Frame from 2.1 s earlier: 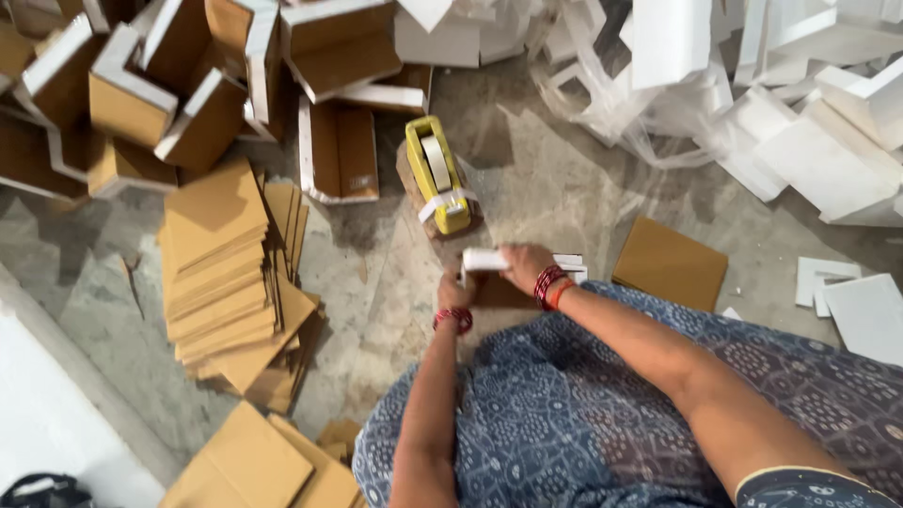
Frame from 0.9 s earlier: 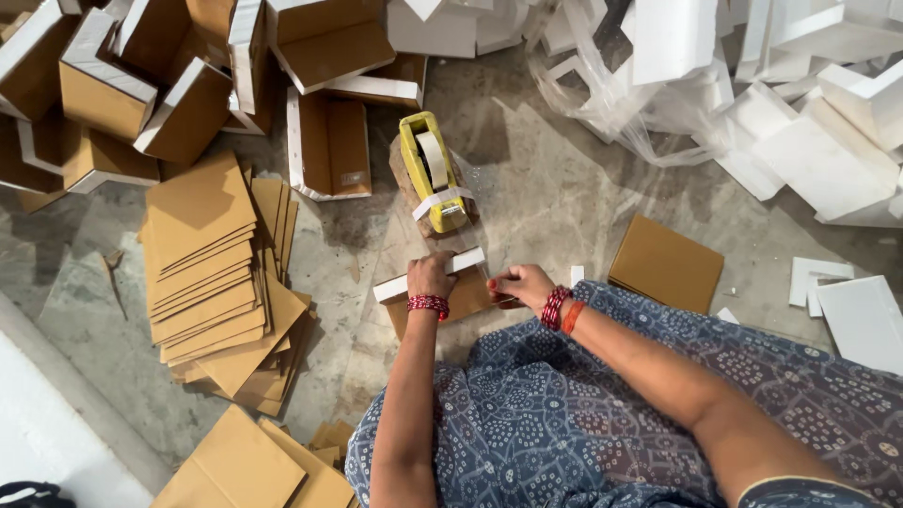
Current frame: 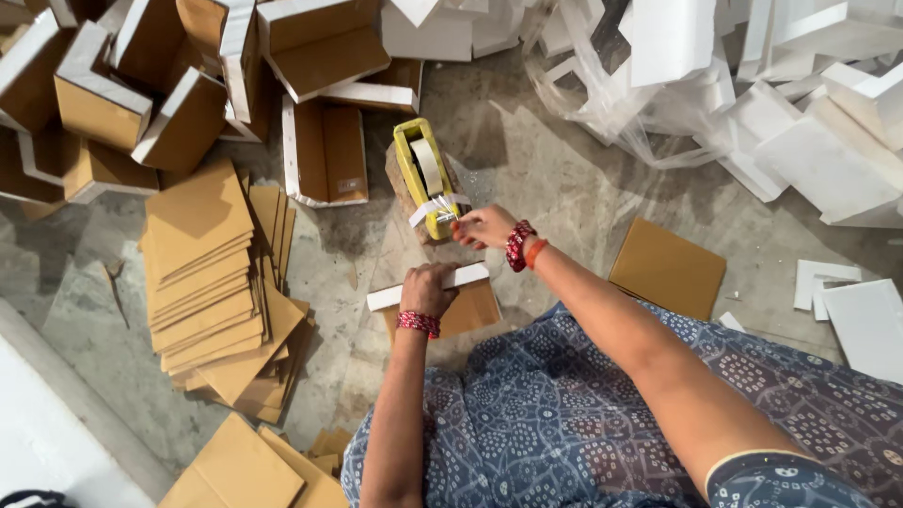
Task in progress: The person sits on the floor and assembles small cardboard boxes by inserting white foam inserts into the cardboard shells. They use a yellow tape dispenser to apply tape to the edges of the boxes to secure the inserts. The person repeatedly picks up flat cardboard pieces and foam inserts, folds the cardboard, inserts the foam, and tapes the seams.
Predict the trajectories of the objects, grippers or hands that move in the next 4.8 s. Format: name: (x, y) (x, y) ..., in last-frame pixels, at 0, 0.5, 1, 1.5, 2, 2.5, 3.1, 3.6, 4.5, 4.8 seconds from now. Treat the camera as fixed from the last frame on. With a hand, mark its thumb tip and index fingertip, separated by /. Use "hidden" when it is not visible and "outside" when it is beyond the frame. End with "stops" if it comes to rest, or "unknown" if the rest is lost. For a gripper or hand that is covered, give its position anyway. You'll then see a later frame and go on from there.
cardboard and white foam corner piece: (440, 301) (451, 316) (448, 323) (473, 294) (498, 275) (508, 280) (513, 285) (511, 286) (526, 288) (541, 295)
left hand: (455, 289)/(457, 269) (469, 305)/(469, 287) (472, 309)/(471, 287) (440, 298)/(431, 276) (468, 275)/(457, 252) (472, 279)/(467, 256) (478, 290)/(471, 266) (471, 285)/(473, 273) (473, 294)/(471, 273) (500, 309)/(501, 290)
right hand: (458, 228)/(455, 233) (473, 279)/(474, 284) (477, 299)/(481, 278) (474, 245)/(470, 216) (455, 227)/(462, 226) (480, 295)/(480, 300) (481, 284)/(475, 287) (449, 236)/(450, 235) (466, 277)/(476, 267) (492, 268)/(507, 261)

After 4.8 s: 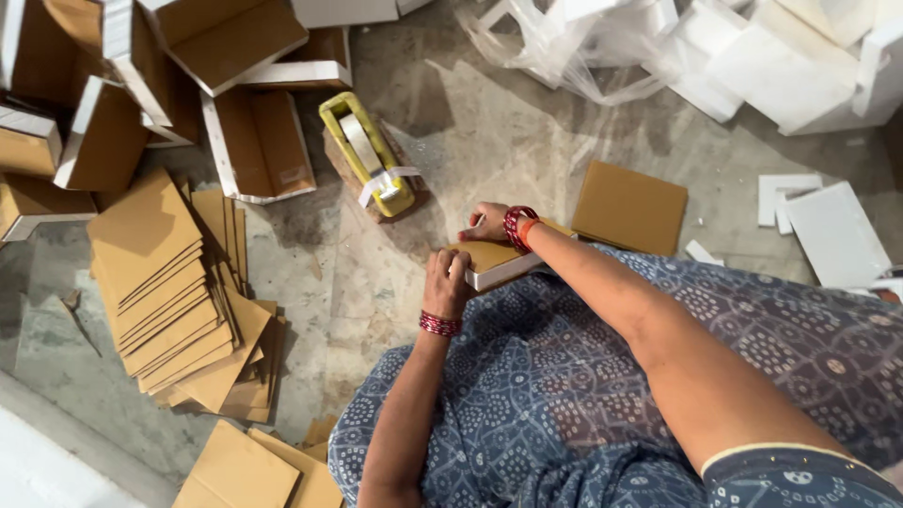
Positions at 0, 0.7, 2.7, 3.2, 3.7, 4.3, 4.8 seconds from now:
cardboard and white foam corner piece: (508, 255) (475, 240) hidden (580, 60) stops
single flat cardboard sheet: hidden hidden (231, 495) outside (377, 263) (452, 262) (452, 262)
small stack of cardboard sheets: hidden hidden outside outside outside outside (386, 498)
left hand: (469, 276)/(466, 257) (455, 261)/(439, 237) (248, 415)/(192, 459) outside (300, 412)/(271, 435) (276, 496)/(259, 501) (343, 503)/(304, 501)
right hand: (462, 236)/(477, 226) (531, 234)/(525, 202) unknown

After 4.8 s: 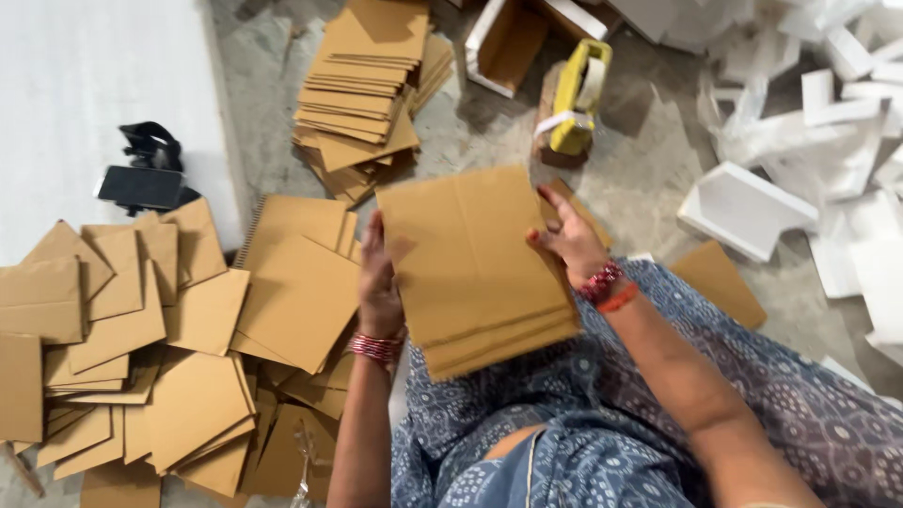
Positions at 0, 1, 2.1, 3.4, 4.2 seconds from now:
small stack of cardboard sheets: (477, 268) (532, 150) (526, 216) (554, 230) (554, 230)
few creased cardboard sheets: (299, 299) (299, 299) (299, 299) (406, 272) (457, 248)
left hand: (415, 264)/(400, 236) (465, 211)/(434, 185) (548, 289)/(543, 273) (346, 281)/(337, 270) (385, 282)/(405, 275)
right hand: (534, 235)/(536, 191) (616, 193)/(612, 160) (560, 210)/(557, 180) (569, 244)/(544, 215) (684, 182)/(666, 176)

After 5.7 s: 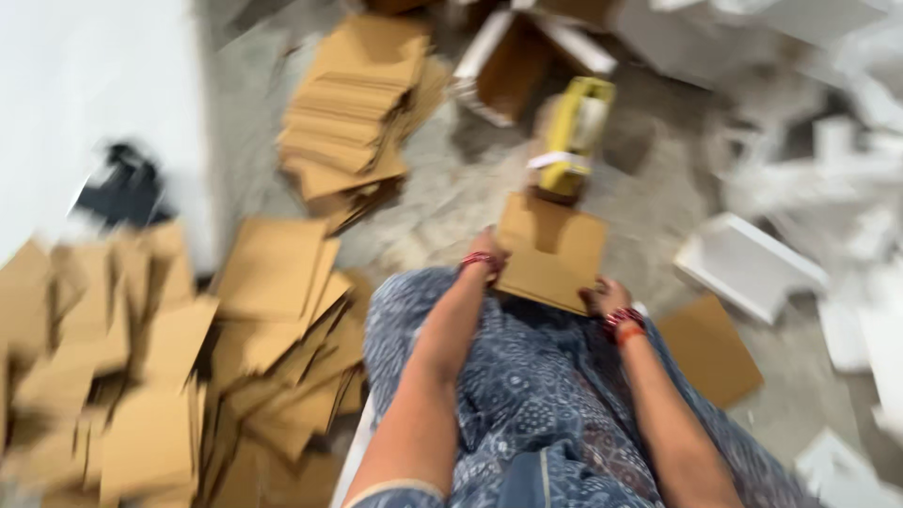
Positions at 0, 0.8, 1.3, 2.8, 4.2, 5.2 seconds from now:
few creased cardboard sheets: (550, 254) (560, 238) stops
thick stack of cardboard sheets: (275, 275) (268, 255) (183, 259) (442, 388) (461, 353) (463, 369)
left hand: (506, 247)/(492, 224) (333, 287)/(295, 259) (154, 290)/(144, 271) (348, 395)/(376, 376) (355, 379)/(375, 358) (355, 380)/(380, 367)
right hand: (576, 285)/(590, 273) (557, 273)/(557, 263) (582, 270)/(580, 259) (522, 427)/(525, 368) (565, 329)/(569, 293) (523, 351)/(530, 302)

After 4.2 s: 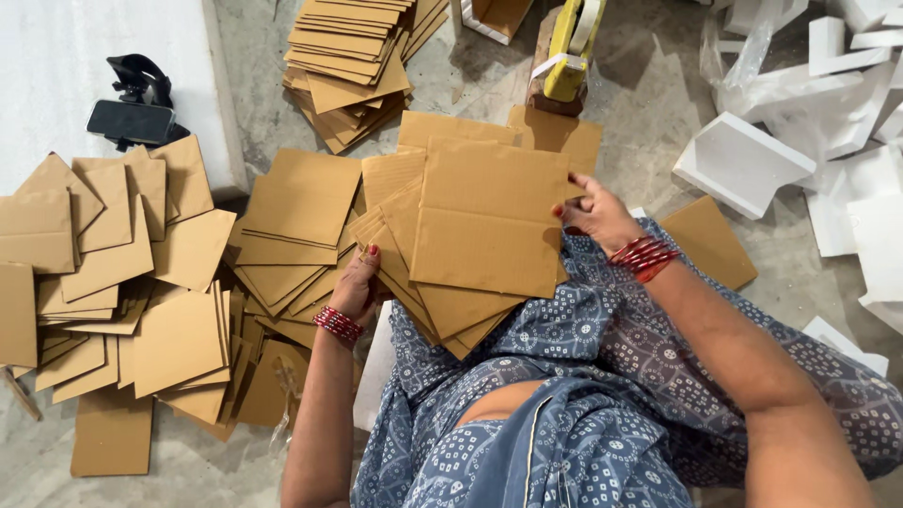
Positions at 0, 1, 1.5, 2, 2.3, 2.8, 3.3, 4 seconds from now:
thick stack of cardboard sheets: (466, 240) (465, 256) (462, 255) (454, 243) (465, 236) (469, 259) (478, 271) (618, 236)
creased cardboard sheet: hidden (395, 168) (395, 168) (395, 168) (395, 168) (395, 168) (437, 174) (426, 231)
left hand: (371, 244)/(388, 237) (371, 249)/(392, 247) (369, 247)/(393, 250) (361, 238)/(391, 245) (363, 241)/(395, 249) (345, 215)/(380, 231) (403, 197)/(406, 190) (376, 201)/(380, 190)
right hand: (560, 205)/(564, 177) (521, 226)/(528, 186) (514, 242)/(531, 198) (683, 107)/(677, 115) (587, 149)/(591, 141) (519, 242)/(525, 196) (535, 283)/(542, 224) (672, 246)/(658, 229)

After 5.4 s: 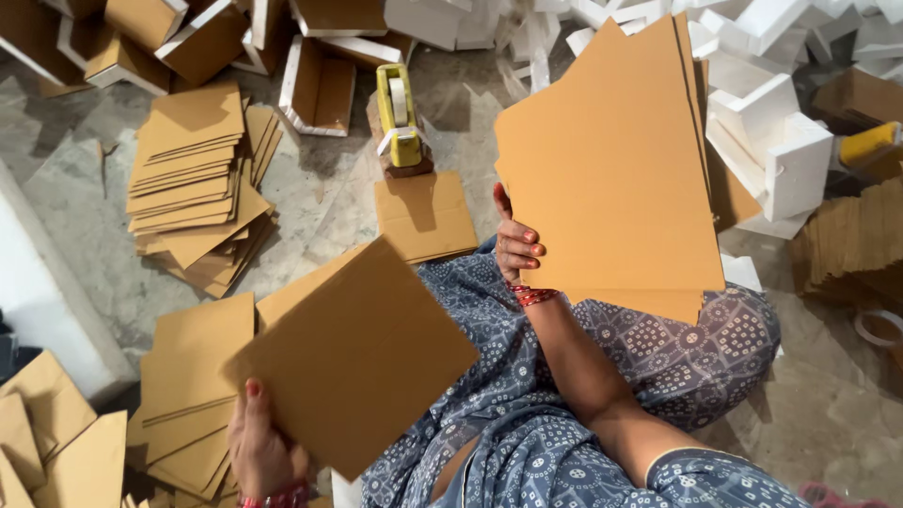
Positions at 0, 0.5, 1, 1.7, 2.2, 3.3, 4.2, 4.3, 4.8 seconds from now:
thick stack of cardboard sheets: (610, 172) (574, 186) (392, 272) (410, 273) (404, 317) (308, 236) (354, 281) (352, 287) (318, 260)
creased cardboard sheet: (353, 356) (349, 248) (383, 261) (398, 263) hidden hidden hidden hidden hidden
left hand: (259, 390)/(266, 364) (296, 316)/(302, 294) (316, 345)/(326, 327) (359, 378)/(356, 343) (380, 365)/(312, 336) (228, 240)/(193, 211) (261, 266)/(254, 265) (250, 263)/(250, 262) (282, 297)/(241, 282)
right hand: (543, 203)/(500, 188) (524, 220)/(481, 211) (456, 272)/(443, 248) (472, 268)/(458, 236) (456, 313)/(449, 249) (356, 185)/(351, 163) (374, 228)/(374, 211) (367, 242)/(365, 230) (365, 246)/(370, 182)

